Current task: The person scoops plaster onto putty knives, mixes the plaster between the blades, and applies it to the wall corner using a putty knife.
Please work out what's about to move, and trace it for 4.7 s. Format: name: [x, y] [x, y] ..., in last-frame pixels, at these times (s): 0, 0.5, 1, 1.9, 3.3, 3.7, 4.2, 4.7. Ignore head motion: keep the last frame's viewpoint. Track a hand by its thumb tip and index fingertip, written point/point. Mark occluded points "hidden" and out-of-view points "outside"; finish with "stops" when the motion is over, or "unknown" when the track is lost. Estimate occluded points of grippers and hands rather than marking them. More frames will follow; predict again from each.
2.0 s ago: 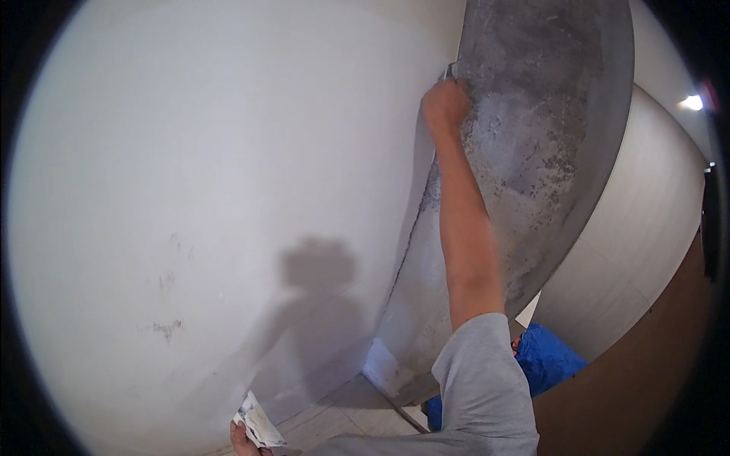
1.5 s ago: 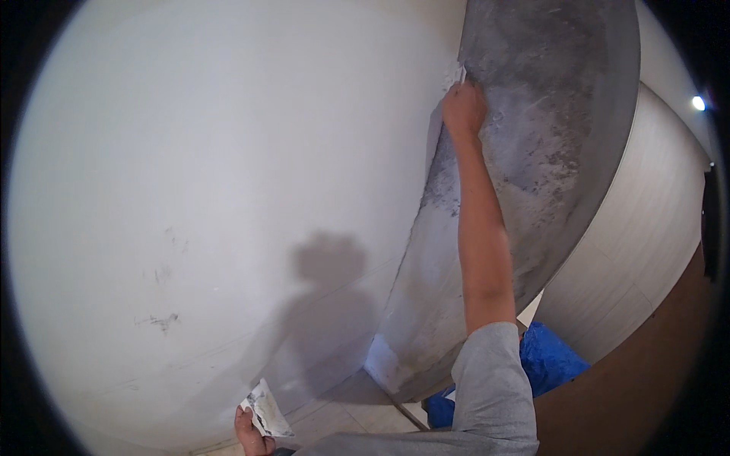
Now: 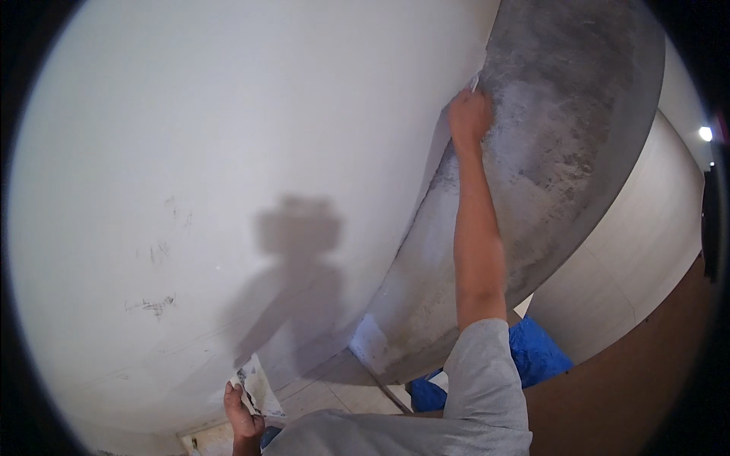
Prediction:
wide putty knife with plaster lump: [258, 388] [263, 385] [258, 386] [261, 387] [300, 354] [289, 362] [286, 352] [270, 373]
plaster-smeared metal putty knife: [473, 85] [471, 126] [446, 135] [457, 149] [349, 341] [325, 356] [315, 363] [396, 267]
left hand: [238, 386]/[240, 376] [242, 381]/[247, 368] [239, 382]/[243, 371] [242, 384]/[245, 372] [278, 354]/[282, 348] [272, 356]/[276, 347] [266, 349]/[269, 340] [254, 368]/[259, 357]
right hand: [466, 92]/[469, 97] [470, 134]/[473, 134] [448, 142]/[451, 141] [448, 160]/[454, 164] [380, 346]/[352, 340] [352, 368]/[327, 372] [341, 375]/[316, 379] [406, 276]/[399, 264]

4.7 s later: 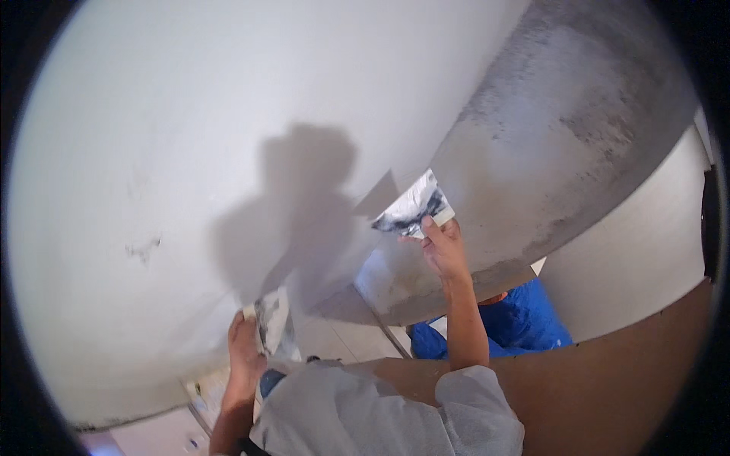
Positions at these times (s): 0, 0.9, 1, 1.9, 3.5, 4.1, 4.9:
wide putty knife with plaster lump: [271, 325] [262, 325] [264, 326] [275, 325] [309, 286] [285, 282] [264, 318]
plaster-smeared metal putty knife: [415, 207] [456, 121] [457, 123] [475, 111] [356, 273] [354, 286] [459, 141]
left hand: [254, 321]/[259, 308] [248, 323]/[254, 310] [250, 323]/[256, 310] [261, 319]/[268, 309] [289, 290]/[288, 274] [266, 279]/[275, 272] [250, 311]/[255, 301]
right hand: [427, 219]/[418, 204] [444, 135]/[456, 124] [450, 141]/[461, 128] [466, 125]/[478, 114] [374, 283]/[360, 270] [380, 296]/[359, 286] [449, 153]/[457, 147]

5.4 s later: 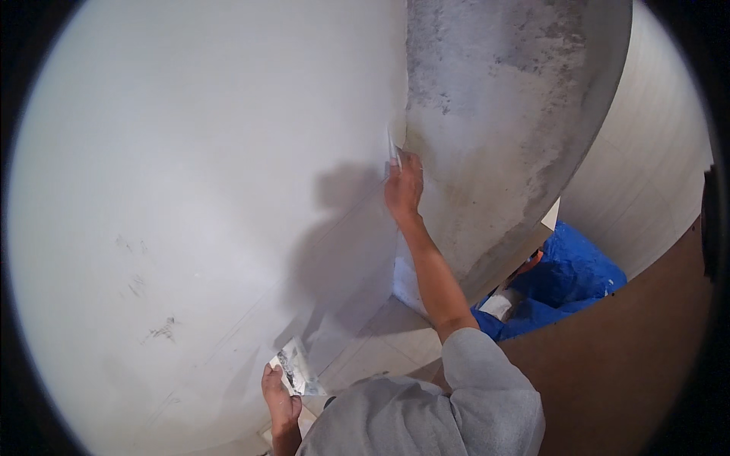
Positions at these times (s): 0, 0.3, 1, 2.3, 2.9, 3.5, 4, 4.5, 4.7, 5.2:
wide putty knife with plaster lump: [294, 369] [297, 368] [315, 326] [281, 329] [289, 358] stops
plaster-smeared metal putty knife: [395, 149] [402, 119] [342, 317] [353, 308] [412, 159] [415, 164] [389, 164] [403, 179] [404, 179] [406, 163]
left hand: [278, 367]/[283, 357] [280, 364]/[286, 355] [312, 345]/[303, 329] [263, 333]/[267, 323] [274, 354]/[279, 344] [276, 350]/[281, 341] [274, 353]/[280, 342] [275, 354]/[280, 343] [274, 355]/[280, 344] [278, 349]/[285, 338]
right hand: [391, 159]/[400, 144] [394, 131]/[405, 120] [355, 321]/[343, 299] [374, 305]/[356, 310] [414, 173]/[418, 164] [411, 177]/[415, 162] [392, 178]/[399, 161] [399, 183]/[410, 174] [400, 186]/[412, 175] [396, 175]/[404, 165]

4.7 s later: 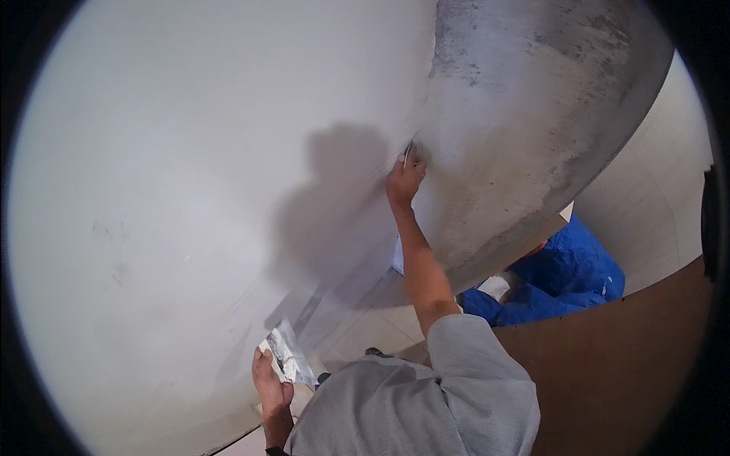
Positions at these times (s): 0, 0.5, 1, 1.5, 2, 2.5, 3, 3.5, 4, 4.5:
wide putty knife with plaster lump: [286, 356] [287, 354] [286, 352] [288, 353] [295, 351] [296, 351] [294, 350] [294, 350] [294, 350] [299, 342]
plaster-smeared metal putty knife: [407, 152] [411, 136] [405, 171] [407, 150] [419, 39] outside outside outside outside [349, 225]
left hand: [267, 350]/[273, 337] [271, 346]/[278, 332] [269, 346]/[276, 333] [270, 350]/[275, 336] [277, 347]/[280, 333] [277, 347]/[281, 334] [274, 348]/[277, 336] [275, 348]/[277, 335] [276, 346]/[277, 334] [285, 349]/[284, 340]
right hand: [403, 160]/[416, 148] [399, 148]/[409, 138] [401, 181]/[405, 176] [416, 131]/[409, 136] [426, 6]/[414, 14] outside outside outside outside [361, 237]/[359, 217]

